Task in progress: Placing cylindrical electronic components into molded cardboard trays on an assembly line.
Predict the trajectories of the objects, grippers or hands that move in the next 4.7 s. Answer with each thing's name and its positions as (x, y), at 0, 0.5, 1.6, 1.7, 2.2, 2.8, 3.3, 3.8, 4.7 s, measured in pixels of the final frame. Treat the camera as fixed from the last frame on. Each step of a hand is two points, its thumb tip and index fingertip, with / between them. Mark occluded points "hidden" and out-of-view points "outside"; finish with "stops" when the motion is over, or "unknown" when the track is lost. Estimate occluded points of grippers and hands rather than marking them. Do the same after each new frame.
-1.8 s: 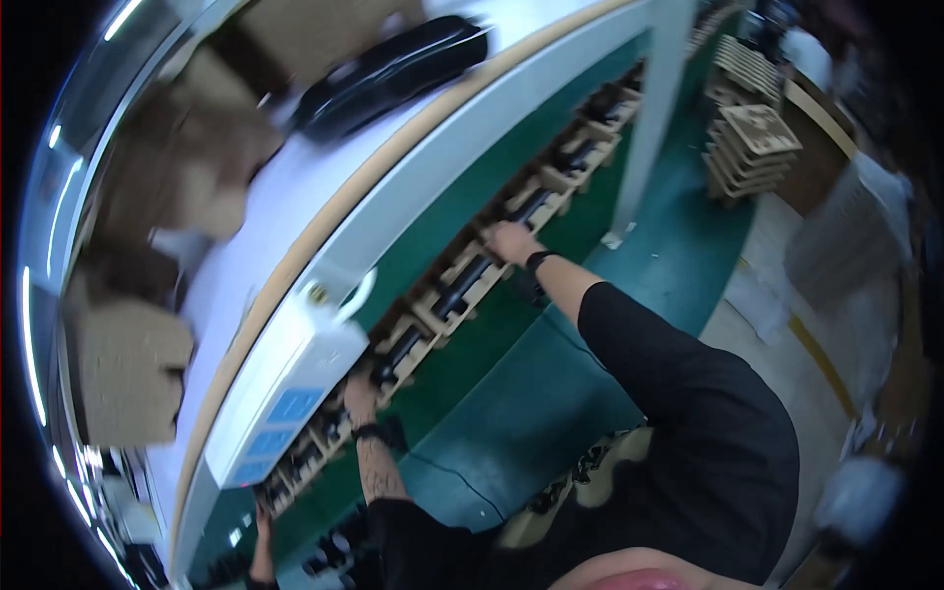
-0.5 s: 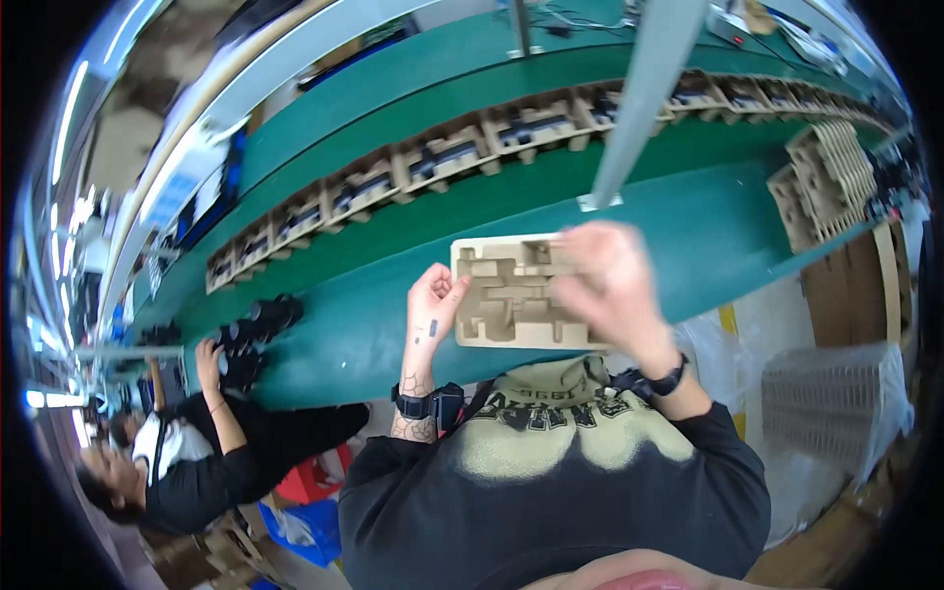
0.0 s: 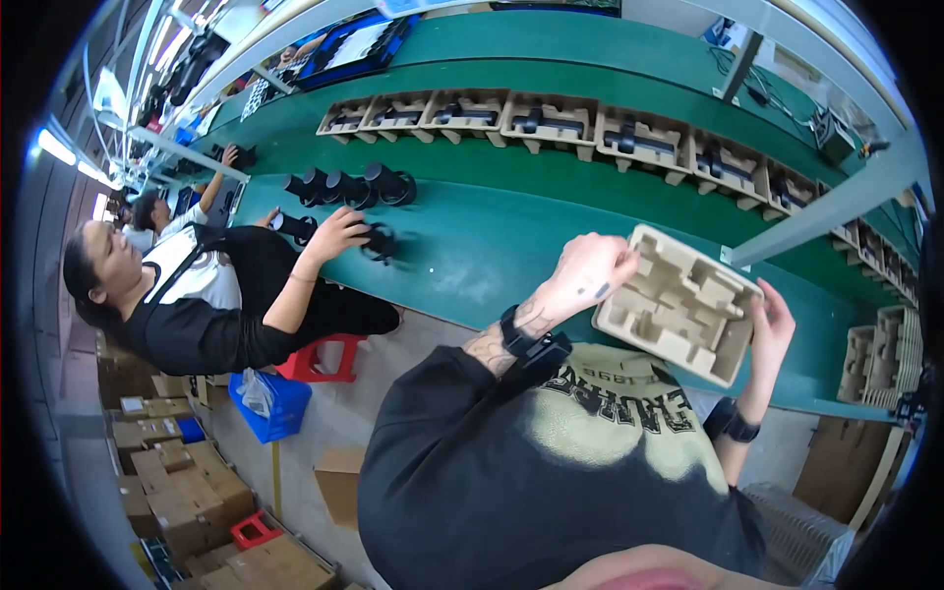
molded cardboard tray: (679, 305) (659, 300) (444, 213) (462, 219) (693, 206) (535, 222) (270, 192) stops
molded cardboard tray: (614, 285) (614, 285) (614, 285) (614, 285) (610, 288) (555, 304) (543, 297) (581, 307) (474, 215)
left hand: (639, 262)/(621, 269) (583, 244)/(561, 264) (405, 208)/(408, 194) (409, 200)/(416, 189) (575, 283)/(584, 242) (500, 319)/(499, 298) (491, 295)/(476, 303) (523, 297)/(509, 309) (430, 214)/(424, 206)
right hand: (762, 293)/(766, 277) (745, 274)/(749, 259) (526, 252)/(540, 225) (547, 253)/(559, 228) (735, 245)/(750, 223) (590, 258)/(591, 231) (612, 241)/(605, 239) (643, 339)/(657, 310) (664, 318)/(684, 304)

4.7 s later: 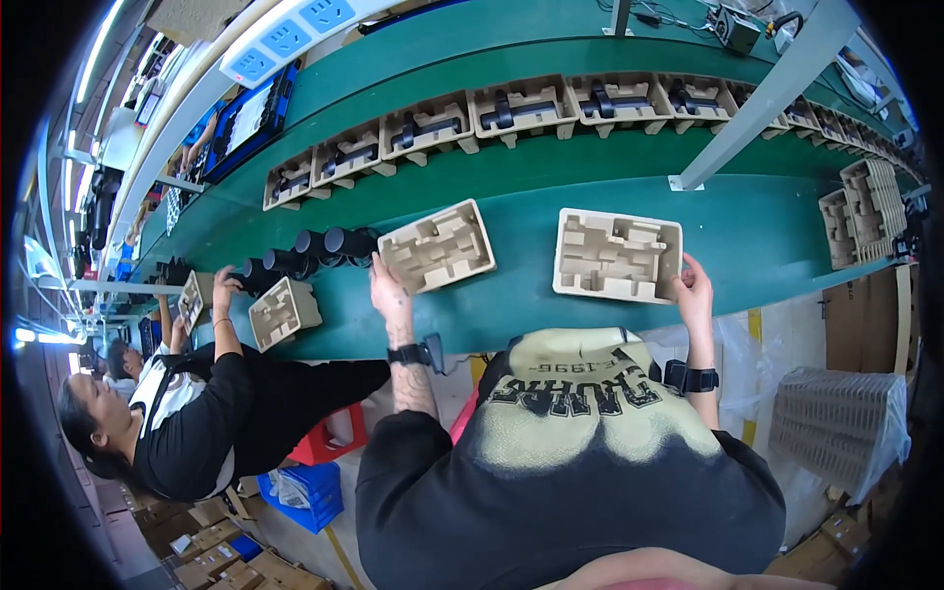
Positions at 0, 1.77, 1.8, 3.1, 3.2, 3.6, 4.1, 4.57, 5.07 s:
molded cardboard tray: (437, 248) (263, 321) stops
molded cardboard tray: (618, 257) (575, 272) (583, 269) (418, 254) stops
molded cardboard tray: hidden (660, 277) (668, 272) (530, 221) (508, 228) (352, 245) stops
black cylindrical component: hidden hidden hidden (312, 284) (312, 284) (319, 318) (335, 272) (311, 270) (311, 270)
black cylindrical component: hidden hidden hidden (295, 247) (295, 247) (295, 247) (295, 247) (295, 247) (393, 323)
left hand: (392, 264)/(383, 257) (581, 260)/(585, 257) (590, 260)/(593, 257) (473, 233)/(465, 229) (409, 241)/(396, 228) (341, 315)/(315, 308) (339, 288)/(318, 260) (287, 243)/(260, 234) (364, 292)/(375, 276)
right hand: (671, 275)/(683, 253) (642, 333)/(642, 241) (645, 331)/(646, 239) (592, 229)/(589, 206) (579, 231)/(576, 208) (541, 224)/(548, 195) (398, 286)/(385, 250) (433, 267)/(423, 246) (354, 321)/(345, 271)

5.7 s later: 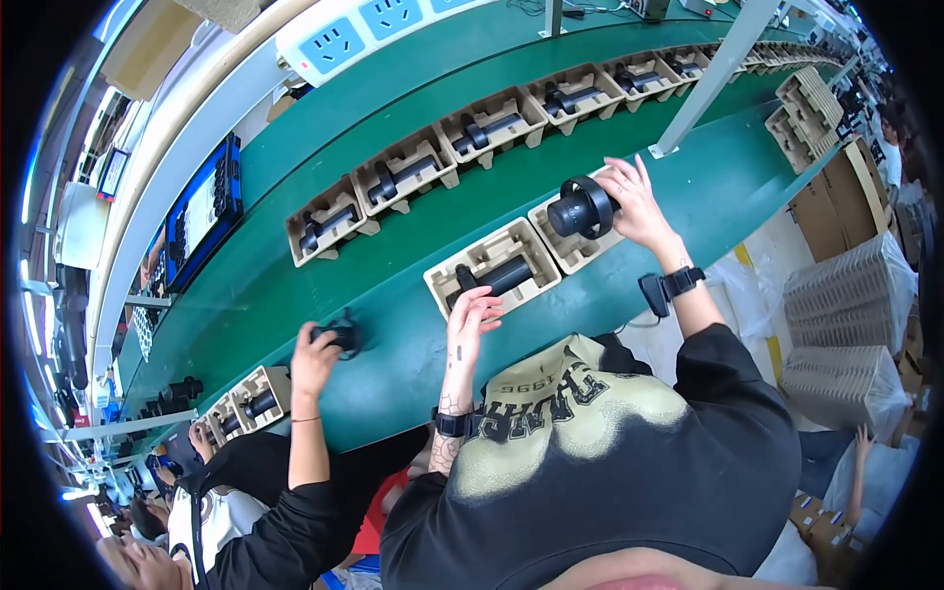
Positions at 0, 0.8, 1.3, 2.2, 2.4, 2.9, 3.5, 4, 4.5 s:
molded cardboard tray: (493, 274) (493, 274) (478, 284) (358, 240) (310, 293) (310, 392) hidden hidden hidden
molded cardboard tray: (578, 229) (578, 229) (573, 237) (446, 271) (387, 260) (363, 316) (342, 299) hidden hidden
black cylindrical component: (491, 280) (491, 280) (454, 317) (321, 301) (289, 334) (303, 397) hidden hidden hidden
black cylindrical component: (584, 208) (574, 220) (577, 228) (482, 217) (406, 237) (356, 334) hidden hidden hidden
left hand: (478, 300)/(486, 288) (494, 327)/(486, 301) (522, 280)/(514, 281) (414, 236)/(399, 243) (353, 274)/(337, 276) (301, 354)/(303, 354) (577, 273)/(577, 256) (684, 191)/(683, 179) (686, 187)/(685, 176)
right hand: (611, 214)/(593, 185) (573, 230)/(565, 204) (574, 248)/(576, 221) (602, 259)/(597, 240) (627, 234)/(619, 221) (618, 265)/(611, 257) (715, 237)/(716, 220) (801, 130)/(828, 134) (833, 125)/(838, 119)

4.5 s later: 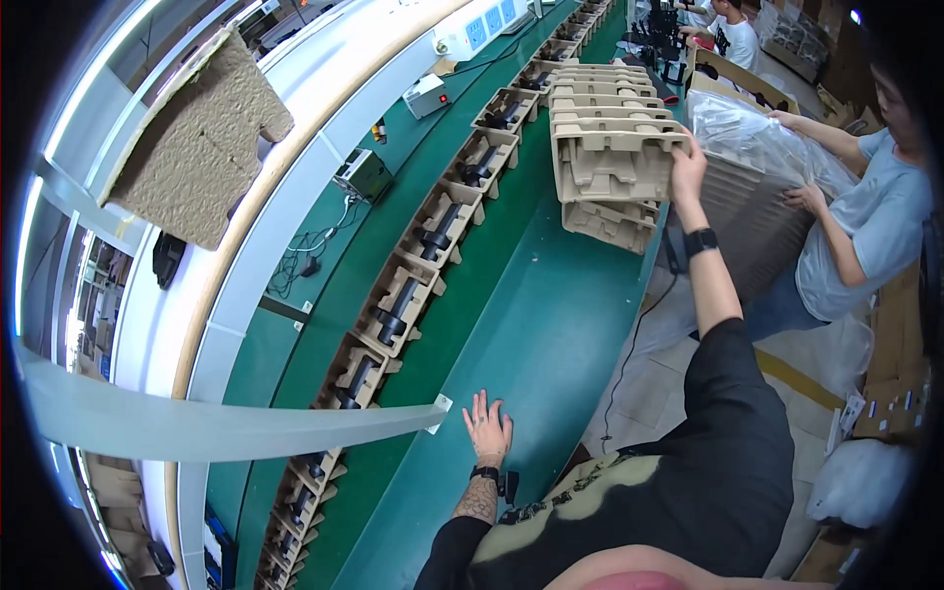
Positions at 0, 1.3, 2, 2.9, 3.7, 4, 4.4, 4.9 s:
long stack of cardboard trays: (612, 133) (605, 177) stops
molded cardboard tray: hidden (453, 505) (448, 569) (411, 569) (382, 571) (362, 579) outside outside
left hand: (506, 414)/(500, 401) (434, 515)/(440, 529) (390, 503)/(374, 484) (345, 555)/(356, 553) outside (358, 589)/(345, 586) (353, 578)/(340, 575) (364, 506)/(368, 501)
right hand: (672, 143)/(676, 123) (506, 397)/(498, 372) (397, 510)/(361, 504) (459, 517)/(450, 492) (426, 544)/(403, 525) (397, 544)/(381, 532) (357, 556)/(341, 554) (475, 447)/(482, 425)

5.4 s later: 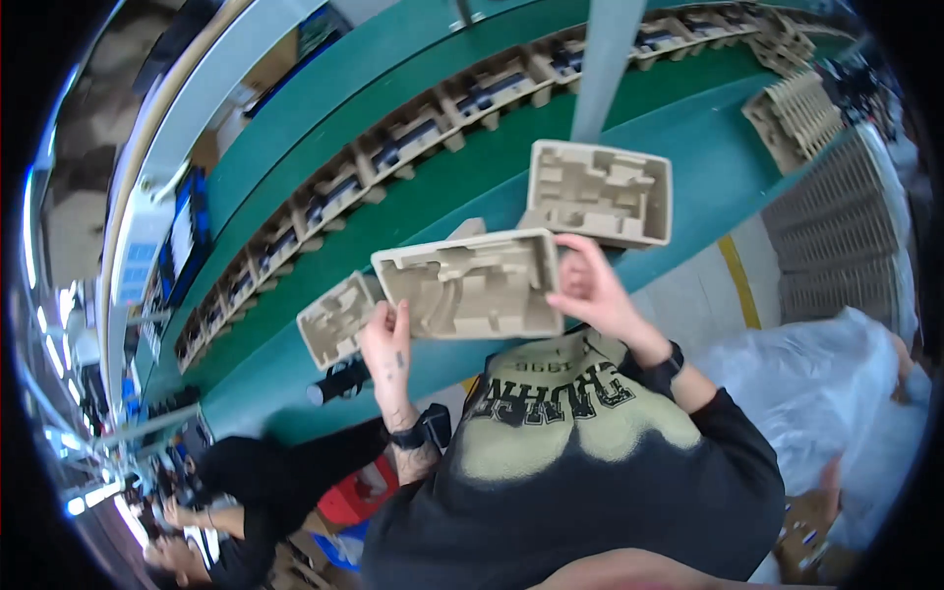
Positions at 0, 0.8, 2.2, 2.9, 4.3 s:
molded cardboard tray: (469, 286) (409, 260) (367, 298) stops
molded cardboard tray: (600, 192) (600, 192) (610, 223) (386, 405) (342, 388)
left hand: (409, 303)/(402, 302) (438, 280)/(434, 254) (556, 236)/(549, 243) (393, 402)/(392, 411) (360, 404)/(360, 409)
right hand: (553, 299)/(554, 237) (531, 300)/(501, 282) (676, 187)/(678, 159) (505, 325)/(490, 270) (509, 321)/(516, 304)

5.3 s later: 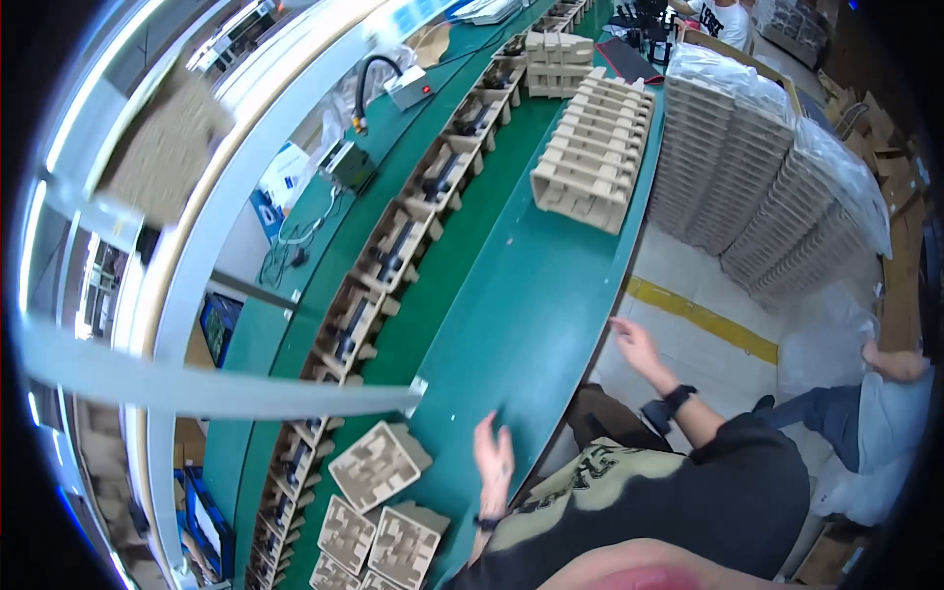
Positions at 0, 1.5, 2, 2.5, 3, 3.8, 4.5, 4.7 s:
short stack of cardboard trays: (558, 65) (551, 47) (564, 103) (524, 421) (438, 546) outside outside outside
molded cardboard tray: hidden hidden hidden hidden hidden hidden (441, 499) (425, 398)
left hand: (503, 430)/(494, 414) (550, 264)/(539, 255) (508, 267)/(501, 263) (494, 481)/(446, 478) (489, 514)/(469, 505) (436, 540)/(443, 550) (424, 554)/(435, 566) (437, 542)/(436, 549)
right hand: (617, 339)/(613, 320) (581, 70)/(569, 37) (614, 151)/(616, 103) (580, 355)/(555, 336) (506, 442)/(458, 433) (485, 417)/(463, 397) (470, 429)/(444, 402) (453, 350)/(440, 325)

